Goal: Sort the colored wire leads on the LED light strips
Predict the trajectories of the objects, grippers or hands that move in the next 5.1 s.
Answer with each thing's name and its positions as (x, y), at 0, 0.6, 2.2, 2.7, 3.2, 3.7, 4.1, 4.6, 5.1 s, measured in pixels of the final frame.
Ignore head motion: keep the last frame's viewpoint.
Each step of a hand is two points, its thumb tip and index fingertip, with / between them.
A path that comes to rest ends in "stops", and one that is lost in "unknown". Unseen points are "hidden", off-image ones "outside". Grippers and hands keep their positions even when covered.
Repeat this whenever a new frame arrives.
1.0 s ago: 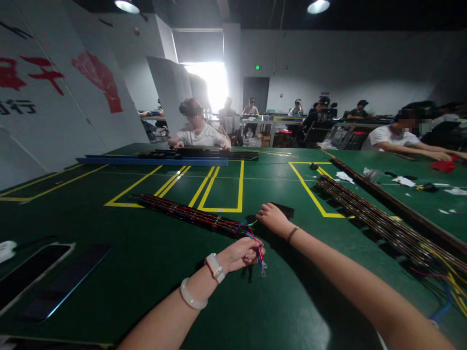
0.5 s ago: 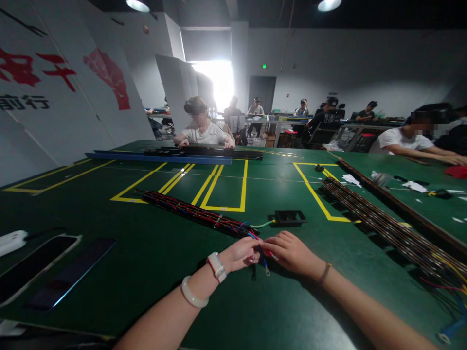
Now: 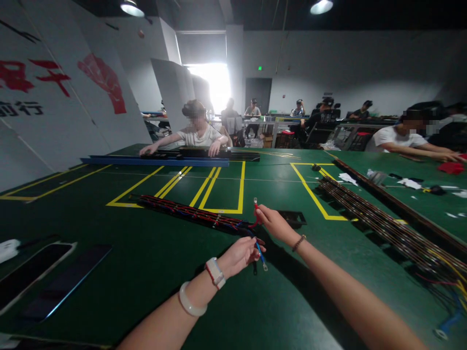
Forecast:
left hand: (257, 239)/(261, 243) (258, 239)/(262, 244) (260, 241)/(256, 249) (258, 241)/(255, 250) (253, 234)/(252, 239) (260, 242)/(256, 249) (258, 240)/(261, 246) stops
right hand: (256, 211)/(256, 219) (239, 213)/(245, 220) unknown

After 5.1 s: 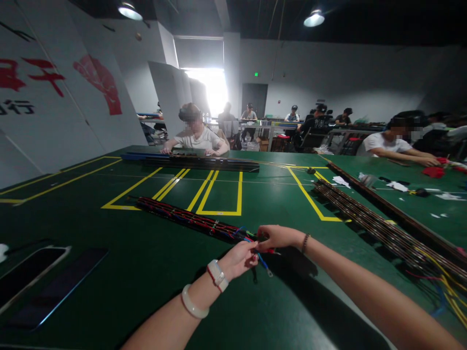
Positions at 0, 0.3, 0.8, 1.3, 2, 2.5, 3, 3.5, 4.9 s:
LED strip bundle with red and blue leads and black socket: (196, 220) (196, 220) (197, 220) (198, 220) (199, 221) (199, 219) (203, 222) (197, 220) (210, 196)
left hand: (259, 244)/(261, 246) (260, 245)/(263, 250) (262, 247)/(264, 254) (259, 241)/(261, 249) (257, 243)/(258, 248) (259, 241)/(256, 252) (252, 244)/(246, 255) (225, 233)/(228, 219) (237, 203)/(237, 194)
right hand: (256, 250)/(257, 240) (264, 237)/(257, 236) (262, 227)/(255, 224) (263, 258)/(255, 250) (236, 229)/(236, 228) (267, 240)/(258, 233) (266, 239)/(258, 236) (242, 253)/(241, 227) (257, 211)/(254, 203)

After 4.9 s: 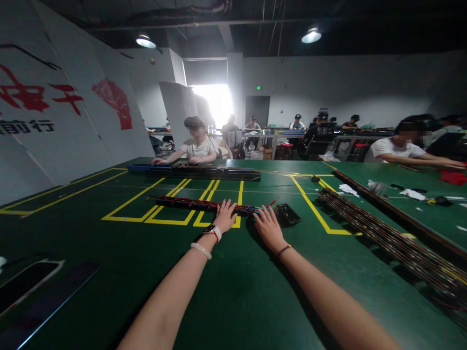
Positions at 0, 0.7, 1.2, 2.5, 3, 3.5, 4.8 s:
LED strip bundle with red and blue leads and black socket: (208, 206) (215, 194) stops
LED strip bundle with yellow leads: hidden hidden hidden (301, 226) (203, 236) (189, 234) (189, 236)
left hand: (237, 214)/(237, 204) (244, 199)/(242, 189) (237, 231)/(233, 213) (246, 268)/(255, 258) (242, 304)/(249, 295) (238, 301)/(247, 295) (253, 254)/(257, 257)
right hand: (257, 222)/(254, 214) (251, 231)/(246, 224) (332, 226)/(331, 219) (304, 232)/(311, 228) (207, 240)/(217, 233) (207, 240)/(203, 228) (254, 248)/(253, 254)

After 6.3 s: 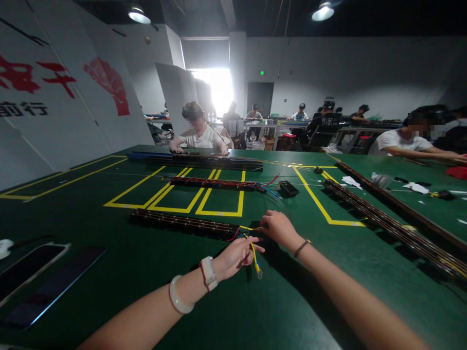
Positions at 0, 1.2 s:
right hand: (260, 228)/(262, 227) (221, 222)/(224, 225)

